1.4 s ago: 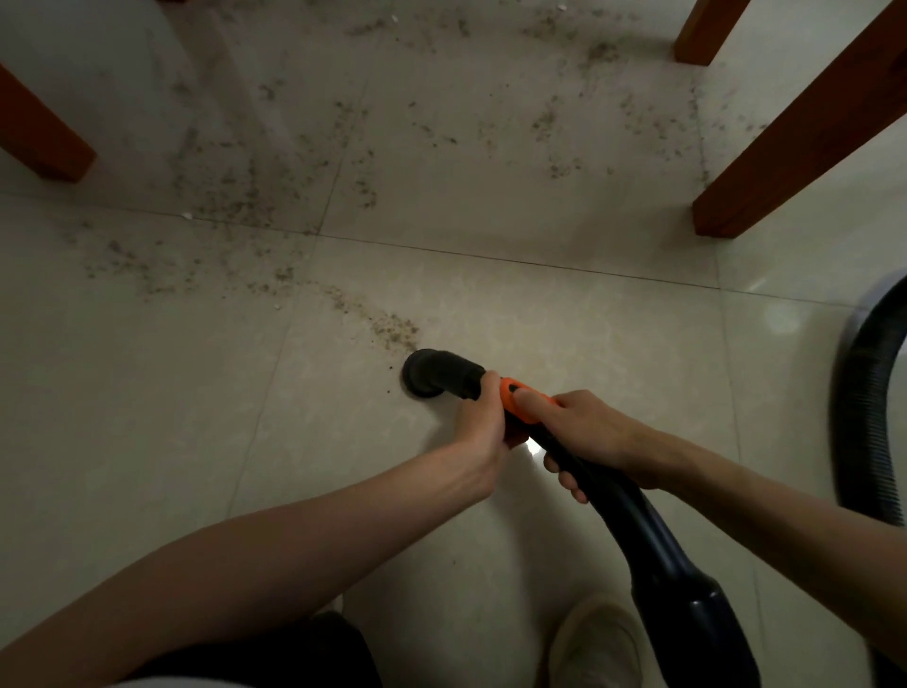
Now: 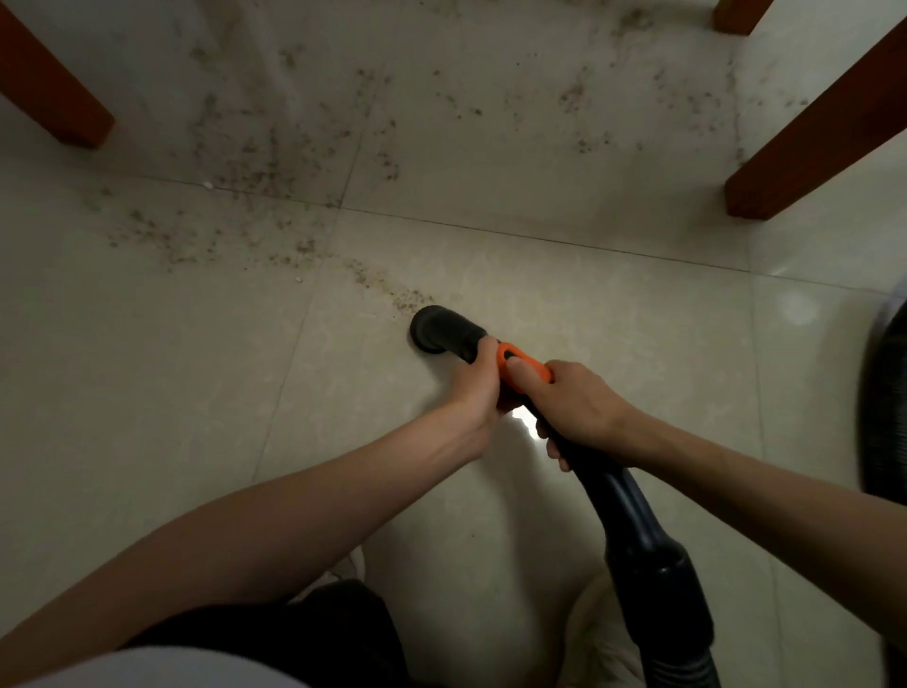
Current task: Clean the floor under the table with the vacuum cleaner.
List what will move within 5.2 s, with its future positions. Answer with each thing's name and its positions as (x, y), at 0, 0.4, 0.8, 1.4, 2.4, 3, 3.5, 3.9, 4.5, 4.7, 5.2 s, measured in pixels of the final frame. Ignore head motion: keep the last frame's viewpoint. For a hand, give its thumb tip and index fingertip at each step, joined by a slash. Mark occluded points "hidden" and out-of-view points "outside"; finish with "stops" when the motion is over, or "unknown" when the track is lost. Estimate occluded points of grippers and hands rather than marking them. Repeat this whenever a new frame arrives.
black vacuum cleaner wand with orange trim and hose: (598, 472) (601, 445) (592, 440) (561, 448) (527, 395) (488, 366) (468, 346) (466, 330) (463, 307) (489, 356) (530, 451)
left hand: (495, 344)/(513, 362) (514, 313)/(529, 334) (502, 314)/(515, 337) (457, 333)/(476, 352) (442, 282)/(458, 299) (405, 268)/(421, 283) (387, 242)/(400, 258) (382, 234)/(395, 247) (383, 211)/(399, 226) (396, 258)/(413, 271) (415, 348)/(435, 361)
right hand: (504, 356)/(520, 396) (522, 332)/(532, 377) (510, 332)/(520, 378) (464, 345)/(479, 388) (442, 296)/(458, 340) (402, 280)/(422, 324) (385, 254)/(404, 295) (377, 240)/(399, 285) (383, 216)/(401, 262) (397, 265)/(417, 313) (418, 367)/(449, 406)

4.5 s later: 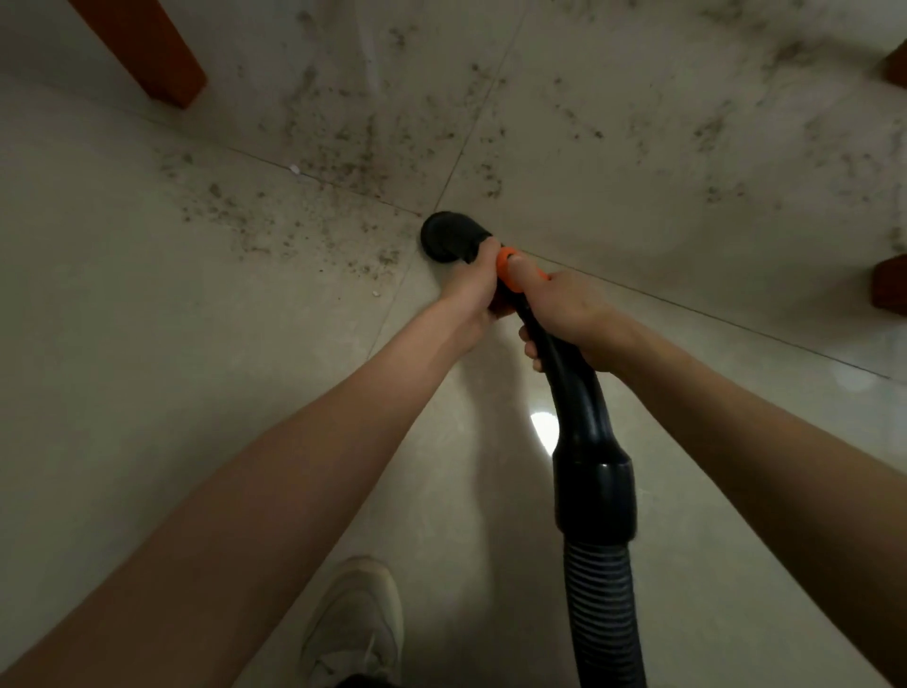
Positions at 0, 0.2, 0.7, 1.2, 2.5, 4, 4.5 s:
black vacuum cleaner wand with orange trim and hose: (570, 376) (598, 446) (637, 579) (704, 685) (594, 514) (514, 339) (530, 306)
left hand: (494, 244)/(509, 265) (501, 302)/(520, 322) (508, 413)/(532, 437) (561, 472)/(584, 497) (499, 377)/(511, 393) (442, 209)/(458, 237) (459, 181)/(483, 211)
right hand: (505, 260)/(509, 311) (514, 323)/(522, 377) (527, 458)/(546, 500) (591, 519)/(604, 561) (519, 408)/(518, 458) (434, 222)/(447, 290) (475, 194)/(474, 261)

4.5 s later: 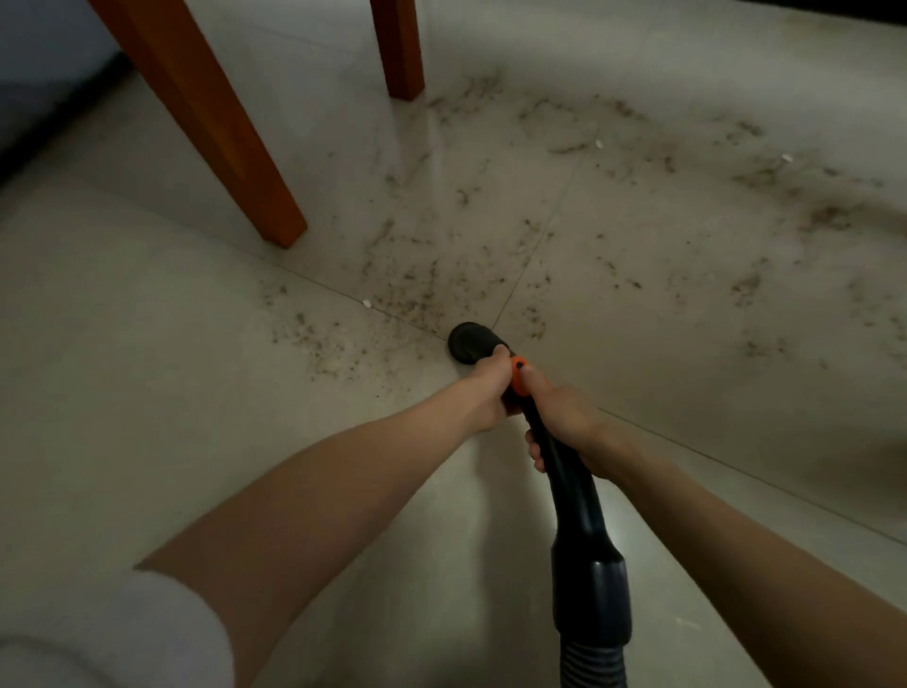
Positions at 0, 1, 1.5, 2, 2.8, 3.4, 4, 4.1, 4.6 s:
black vacuum cleaner wand with orange trim and hose: (564, 465) (557, 459) (553, 504) (525, 487) (544, 419) (539, 390) (522, 396) (520, 400) (494, 433)
left hand: (505, 344)/(525, 364) (462, 366)/(490, 379) (443, 410)/(467, 424) (423, 392)/(448, 404) (460, 326)/(488, 340) (472, 302)/(489, 322) (442, 313)/(464, 328) (439, 318)/(460, 332) (407, 350)/(433, 363)
right hand: (518, 366)/(514, 419) (468, 373)/(481, 436) (448, 422)/(472, 482) (420, 402)/(447, 462) (466, 335)/(480, 390) (466, 310)/(469, 367) (435, 320)/(442, 372) (434, 325)/(440, 379) (403, 360)/(415, 417)

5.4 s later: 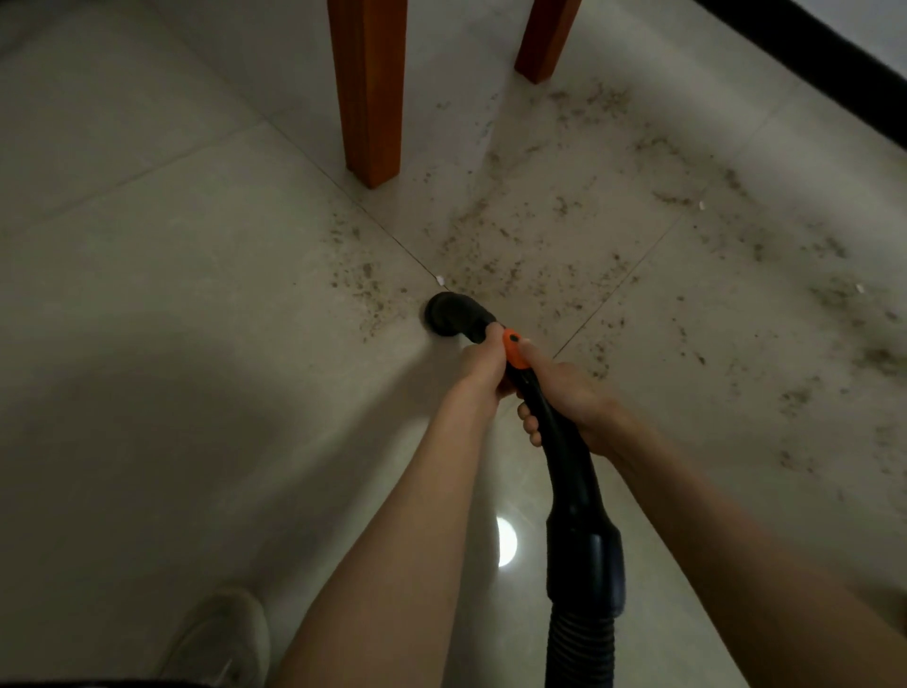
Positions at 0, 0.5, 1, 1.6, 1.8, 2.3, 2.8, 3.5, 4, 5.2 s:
black vacuum cleaner wand with orange trim and hose: (564, 445) (579, 418) (559, 400) (540, 411) (536, 426) (523, 444) (477, 461) (525, 472) (506, 435) (481, 393)
left hand: (499, 325)/(516, 348) (529, 306)/(538, 328) (511, 291)/(516, 316) (470, 302)/(484, 322) (460, 316)/(474, 336) (441, 331)/(460, 355) (383, 351)/(405, 367) (446, 349)/(469, 369) (443, 312)/(465, 334) (426, 284)/(443, 306)
right hand: (513, 339)/(498, 399) (540, 319)/(525, 377) (518, 301)/(495, 353) (482, 312)/(468, 372) (472, 326)/(463, 387) (453, 347)/(456, 411) (385, 364)/(401, 430) (461, 367)/(466, 431) (458, 327)/(460, 388) (426, 287)/(423, 348)

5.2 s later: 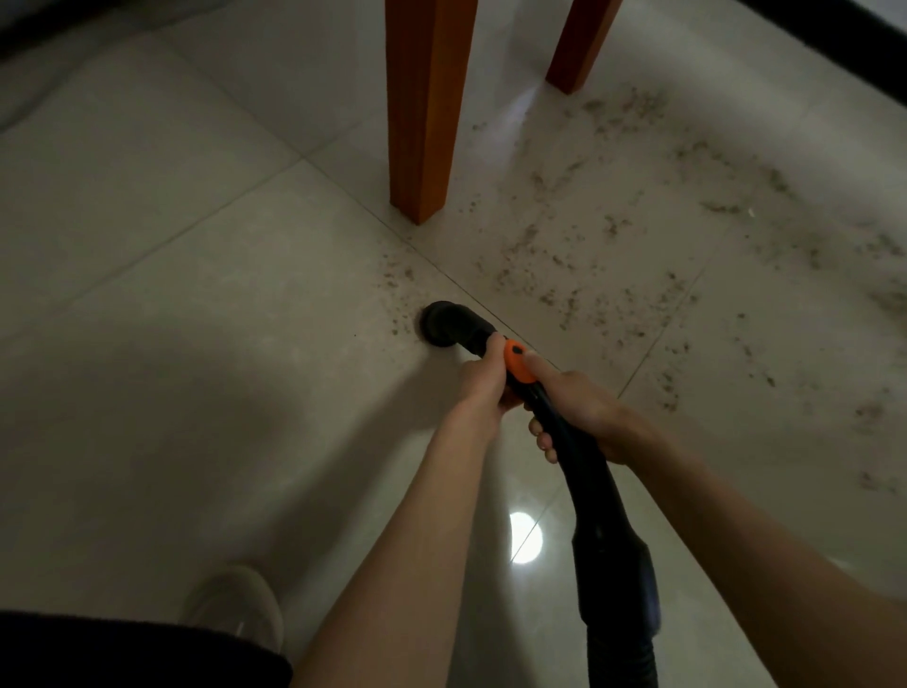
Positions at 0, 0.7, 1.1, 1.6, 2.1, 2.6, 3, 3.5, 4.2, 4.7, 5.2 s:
black vacuum cleaner wand with orange trim and hose: (580, 457) (589, 427) (623, 458) (594, 446) (557, 401) (531, 380) (520, 390) (529, 417) (568, 449) (565, 456) (493, 421)
left hand: (502, 337)/(519, 357) (508, 318)/(520, 342) (524, 341)/(539, 370) (500, 332)/(516, 358) (477, 297)/(491, 320) (455, 277)/(466, 301) (432, 289)/(449, 309) (429, 315)/(450, 336) (473, 341)/(490, 360) (467, 345)/(486, 364) (452, 293)/(473, 319)
right hand: (517, 351)/(517, 413) (528, 328)/(522, 385) (543, 356)/(549, 413) (512, 345)/(517, 405) (481, 306)/(476, 367) (458, 285)/(452, 342) (437, 295)/(439, 355) (438, 322)/(448, 380) (483, 352)/(495, 412) (480, 356)/(490, 419) (469, 331)/(454, 395)

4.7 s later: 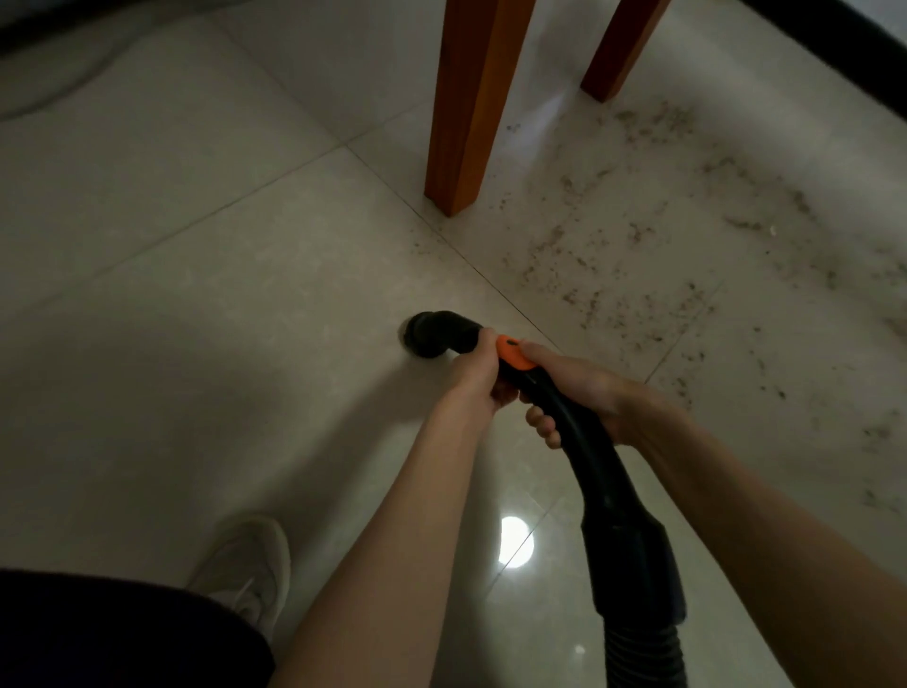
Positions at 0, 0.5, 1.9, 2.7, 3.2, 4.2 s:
black vacuum cleaner wand with orange trim and hose: (587, 443) (519, 405) (399, 356) (405, 320) (406, 329) (424, 351)
left hand: (496, 333)/(513, 352) (485, 281)/(504, 308) (428, 219)/(431, 258) (441, 193)/(435, 229) (451, 204)/(445, 238) (462, 224)/(454, 258)
right hand: (513, 341)/(519, 401) (504, 316)/(486, 376) (424, 248)/(399, 292) (437, 222)/(409, 258) (446, 237)/(412, 273) (457, 254)/(425, 294)

